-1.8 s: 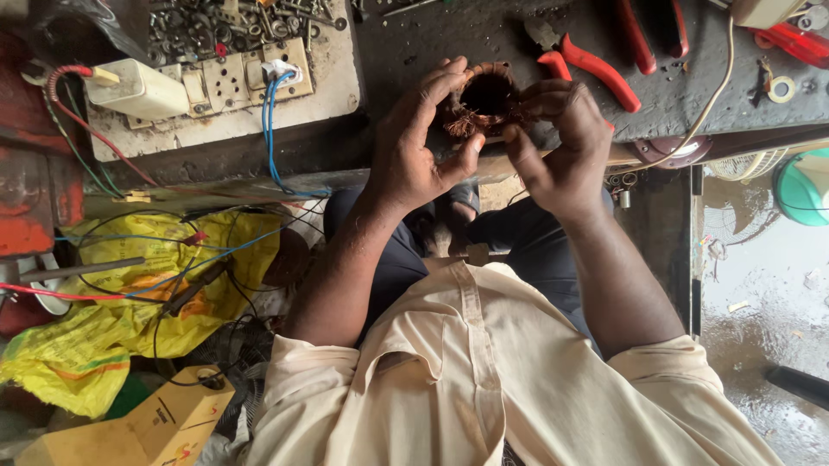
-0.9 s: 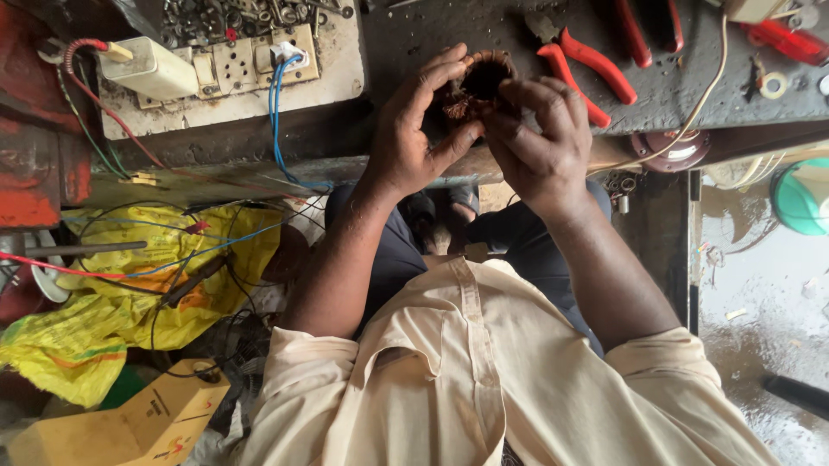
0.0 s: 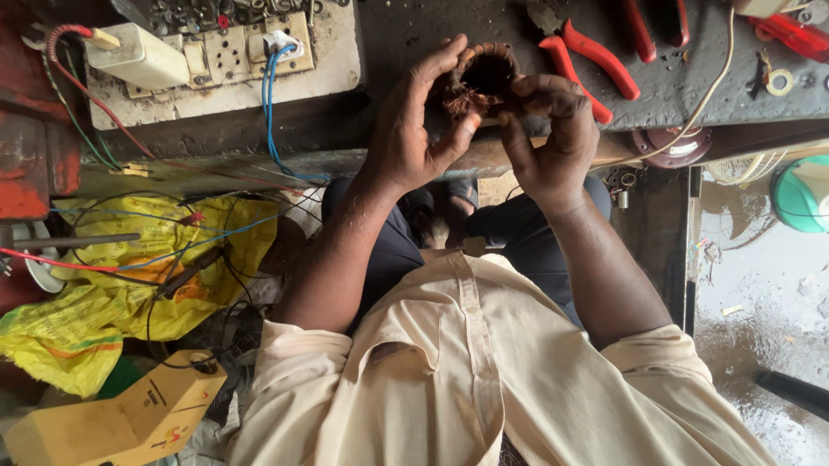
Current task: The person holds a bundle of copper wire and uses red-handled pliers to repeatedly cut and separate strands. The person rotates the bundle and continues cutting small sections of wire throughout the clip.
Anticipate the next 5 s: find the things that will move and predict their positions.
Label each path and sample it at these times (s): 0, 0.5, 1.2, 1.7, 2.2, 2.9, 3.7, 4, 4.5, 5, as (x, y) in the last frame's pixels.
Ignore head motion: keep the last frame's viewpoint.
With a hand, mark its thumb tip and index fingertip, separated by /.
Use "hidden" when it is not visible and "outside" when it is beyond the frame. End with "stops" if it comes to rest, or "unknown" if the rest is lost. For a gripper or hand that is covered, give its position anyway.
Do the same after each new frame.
red-handled cutting pliers: (574, 52) (574, 52) (574, 52) (574, 52) (570, 55) (584, 178) (523, 233) (493, 229) (513, 216) (518, 173)
left hand: (475, 116)/(455, 53) (487, 110)/(453, 41) (479, 113)/(449, 46) (478, 111)/(447, 54) (484, 121)/(454, 58) (480, 108)/(446, 54) (484, 126)/(448, 64) (485, 125)/(444, 61) (486, 129)/(448, 64) (489, 135)/(450, 70)
right hand: (506, 114)/(535, 100) (499, 114)/(532, 110) (502, 115)/(532, 112) (546, 115)/(603, 70) (573, 103)/(614, 47) (582, 234)/(574, 179) (516, 284)/(511, 237) (519, 240)/(479, 220) (509, 253)/(497, 209) (521, 213)/(517, 176)

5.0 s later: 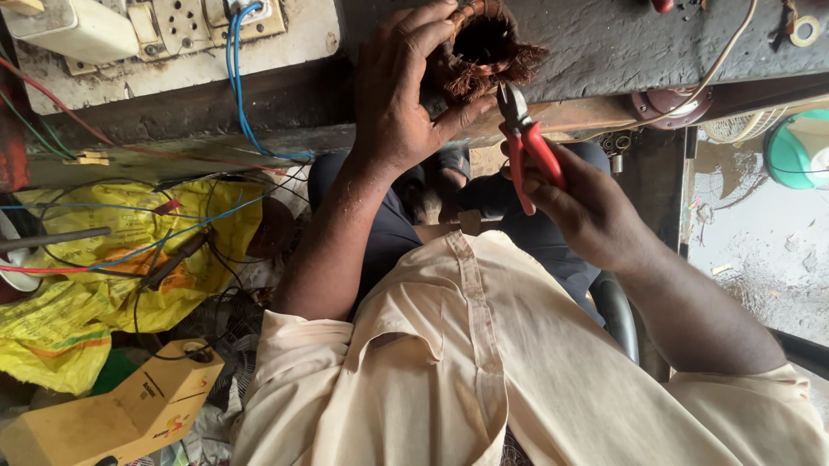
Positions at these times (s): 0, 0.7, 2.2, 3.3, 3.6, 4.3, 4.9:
red-handled cutting pliers: (525, 142) (521, 136) (504, 129) (502, 128) (510, 136) (505, 132) (512, 139)
left hand: (493, 100)/(447, 23) (492, 100)/(446, 26) (483, 102)/(443, 20) (485, 99)/(441, 12) (493, 112)/(448, 3) (478, 57)/(486, 2) (482, 14)/(515, 1)
right hand: (530, 187)/(523, 146) (528, 181)/(514, 150) (494, 178)/(479, 149) (475, 152)/(475, 124) (494, 170)/(491, 144) (497, 174)/(484, 145) (500, 169)/(488, 144)

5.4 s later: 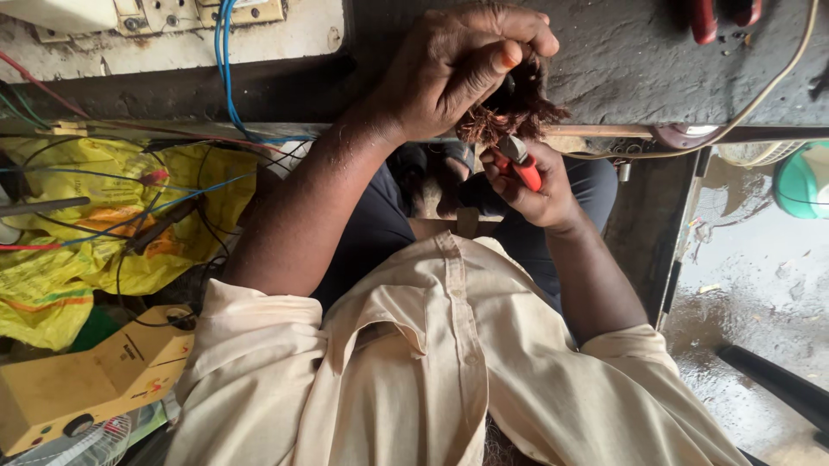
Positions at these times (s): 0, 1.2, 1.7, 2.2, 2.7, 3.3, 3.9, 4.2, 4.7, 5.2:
round copper wire coil bundle: (513, 96) (493, 100) (498, 92) (494, 100) (500, 93) (508, 97) (495, 93) stops
red-handled cutting pliers: (521, 163) (516, 161) (509, 155) (512, 166) (515, 169) (515, 155) (509, 160) (518, 155) (511, 155) (507, 147)
left hand: (509, 62)/(540, 39) (490, 63)/(517, 48) (482, 42)/(522, 46) (472, 50)/(516, 56) (496, 41)/(527, 48) (490, 42)/(529, 44) (478, 36)/(522, 51) (475, 63)/(509, 44) (478, 54)/(512, 44) (480, 41)/(512, 38)
right hand: (497, 184)/(496, 163) (499, 197)/(504, 181) (484, 182)/(478, 158) (492, 199)/(483, 170) (493, 188)/(488, 167) (497, 183)/(485, 160) (495, 191)/(491, 149) (498, 192)/(499, 177) (491, 174)/(488, 155) (474, 170)/(473, 155)

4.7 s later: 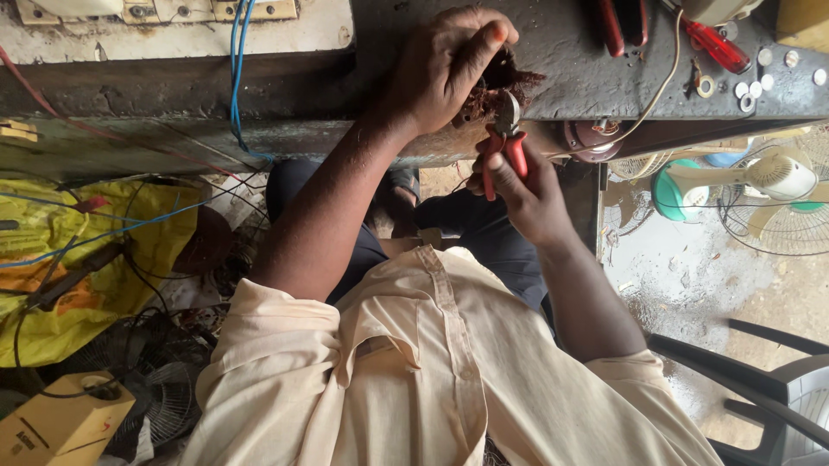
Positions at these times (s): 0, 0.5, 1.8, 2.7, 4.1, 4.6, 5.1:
round copper wire coil bundle: (497, 79) (500, 75) (499, 71) (507, 69) (509, 59) (508, 67) (508, 70)
red-handled cutting pliers: (506, 141) (499, 138) (486, 203) (573, 124) (571, 78) (575, 67) (579, 63)
left hand: (498, 34)/(510, 37) (498, 24)/(510, 33) (491, 21)/(510, 34) (506, 108)/(507, 75) (500, 93)/(504, 61) (498, 99)/(499, 82) (494, 101)/(492, 93)
right hand: (493, 157)/(483, 146) (472, 160)/(467, 149) (477, 220)/(467, 201) (509, 130)/(584, 88) (515, 99)/(587, 44) (504, 99)/(584, 41) (517, 93)/(576, 47)

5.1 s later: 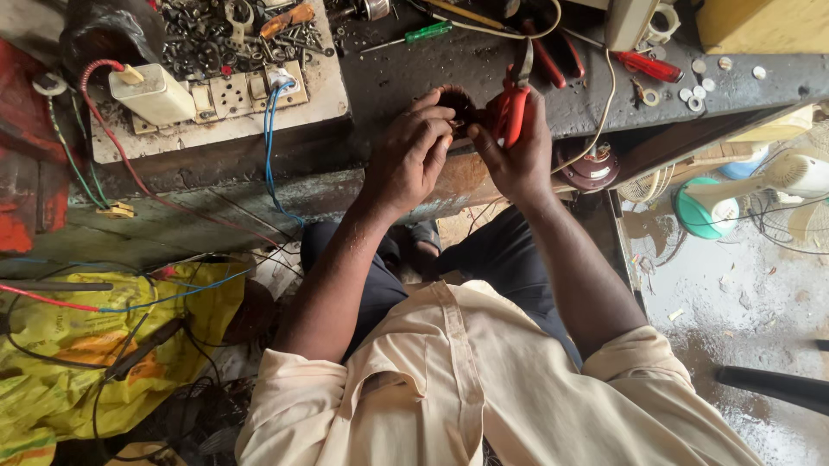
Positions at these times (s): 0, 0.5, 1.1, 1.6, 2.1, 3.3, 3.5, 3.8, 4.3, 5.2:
round copper wire coil bundle: (457, 111) (471, 151) (484, 162) (444, 95) (444, 113) (441, 108) (439, 108) (441, 107) (452, 110) (447, 111)
red-handled cutting pliers: (514, 97) (550, 161) (573, 195) (498, 87) (522, 185) (474, 179) stops
left hand: (449, 135)/(446, 129) (485, 197)/(455, 180) (475, 201)/(463, 194) (444, 119)/(426, 52) (445, 140)/(426, 78) (446, 147)/(426, 79) (445, 146)/(427, 80) (446, 142)/(427, 77) (457, 73)/(471, 94) (443, 74)/(465, 94)
right hand: (471, 128)/(508, 86) (494, 187)/(546, 135) (503, 205)/(537, 174) (460, 116)/(499, 72) (500, 203)/(509, 173) (484, 210)/(477, 191) (483, 220)/(474, 196) (472, 221)/(464, 193) (472, 214)/(461, 188) (477, 218)/(467, 194)

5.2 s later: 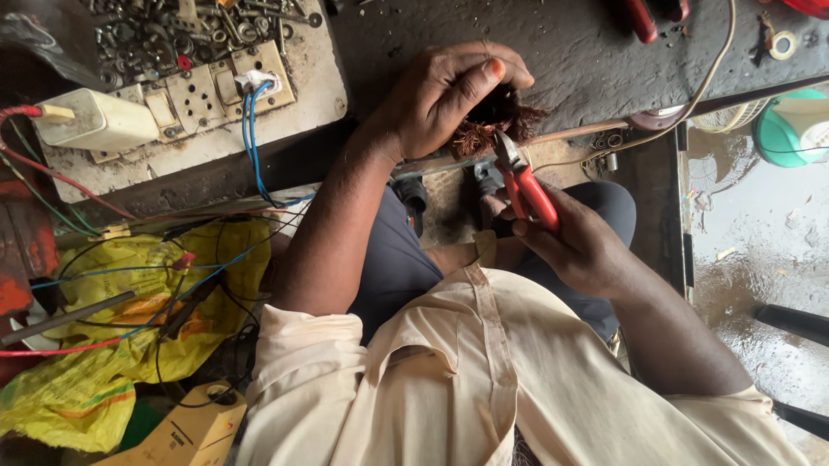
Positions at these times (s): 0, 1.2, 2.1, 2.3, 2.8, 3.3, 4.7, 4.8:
right hand: (523, 231)/(512, 196) (527, 217)/(509, 199) (504, 217)/(497, 191) (500, 212)/(497, 186) (492, 215)/(492, 190) (498, 204)/(489, 181) (503, 219)/(501, 202) (503, 219)/(502, 199)

